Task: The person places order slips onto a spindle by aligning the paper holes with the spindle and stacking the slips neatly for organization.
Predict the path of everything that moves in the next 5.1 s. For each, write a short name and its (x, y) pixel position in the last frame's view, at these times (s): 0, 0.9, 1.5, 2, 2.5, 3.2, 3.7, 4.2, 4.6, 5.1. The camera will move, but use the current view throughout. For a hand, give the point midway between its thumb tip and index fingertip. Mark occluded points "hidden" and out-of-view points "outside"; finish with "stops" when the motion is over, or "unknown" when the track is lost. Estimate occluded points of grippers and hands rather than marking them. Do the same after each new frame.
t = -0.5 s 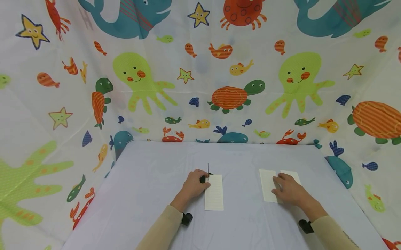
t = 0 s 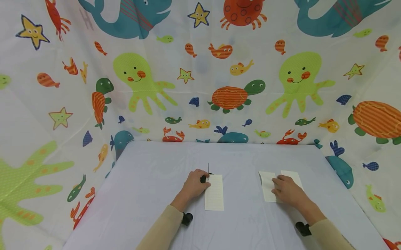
white lined paper slip: (269, 187) (266, 187) (259, 183) (250, 182) (243, 183) (233, 180) (225, 177) (217, 175) stops
left hand: (205, 181) (205, 181) (205, 181) (206, 181) (205, 181) (202, 172) (203, 162) stops
right hand: (271, 188) (267, 183) (261, 181) (252, 180) (244, 180) (234, 176) (226, 174) (218, 172) (217, 174) (217, 176)

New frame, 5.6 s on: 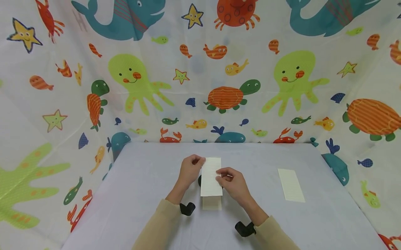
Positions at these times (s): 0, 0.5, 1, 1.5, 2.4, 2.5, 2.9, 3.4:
white lined paper slip: (211, 176) (211, 184) (211, 189) stops
left hand: (201, 161) (200, 169) (201, 174) (201, 176) (202, 181) stops
right hand: (213, 177) (213, 184) (213, 190) (214, 194) (213, 194) (213, 194) (216, 195) (224, 193)

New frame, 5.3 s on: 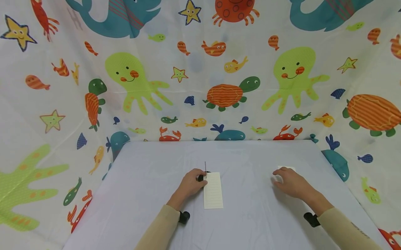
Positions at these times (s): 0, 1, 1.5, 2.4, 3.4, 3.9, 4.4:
white lined paper slip: (288, 171) (288, 171) (288, 171) (288, 184) (284, 187) (278, 187) (273, 188)
right hand: (271, 182) (289, 183) (291, 184) (290, 185) (285, 181) (278, 179) (275, 182)

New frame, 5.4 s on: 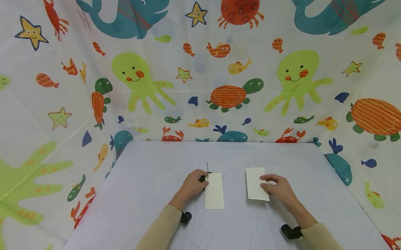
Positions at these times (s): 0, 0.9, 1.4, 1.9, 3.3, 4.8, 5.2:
white lined paper slip: (257, 184) (241, 179) (235, 176) (229, 174) (215, 174) (214, 179) (214, 183)
left hand: (204, 180) (204, 179) (201, 176) (200, 168) (203, 157) (202, 165) (202, 169)
right hand: (258, 183) (242, 177) (236, 174) (229, 173) (216, 173) (215, 179) (215, 183)

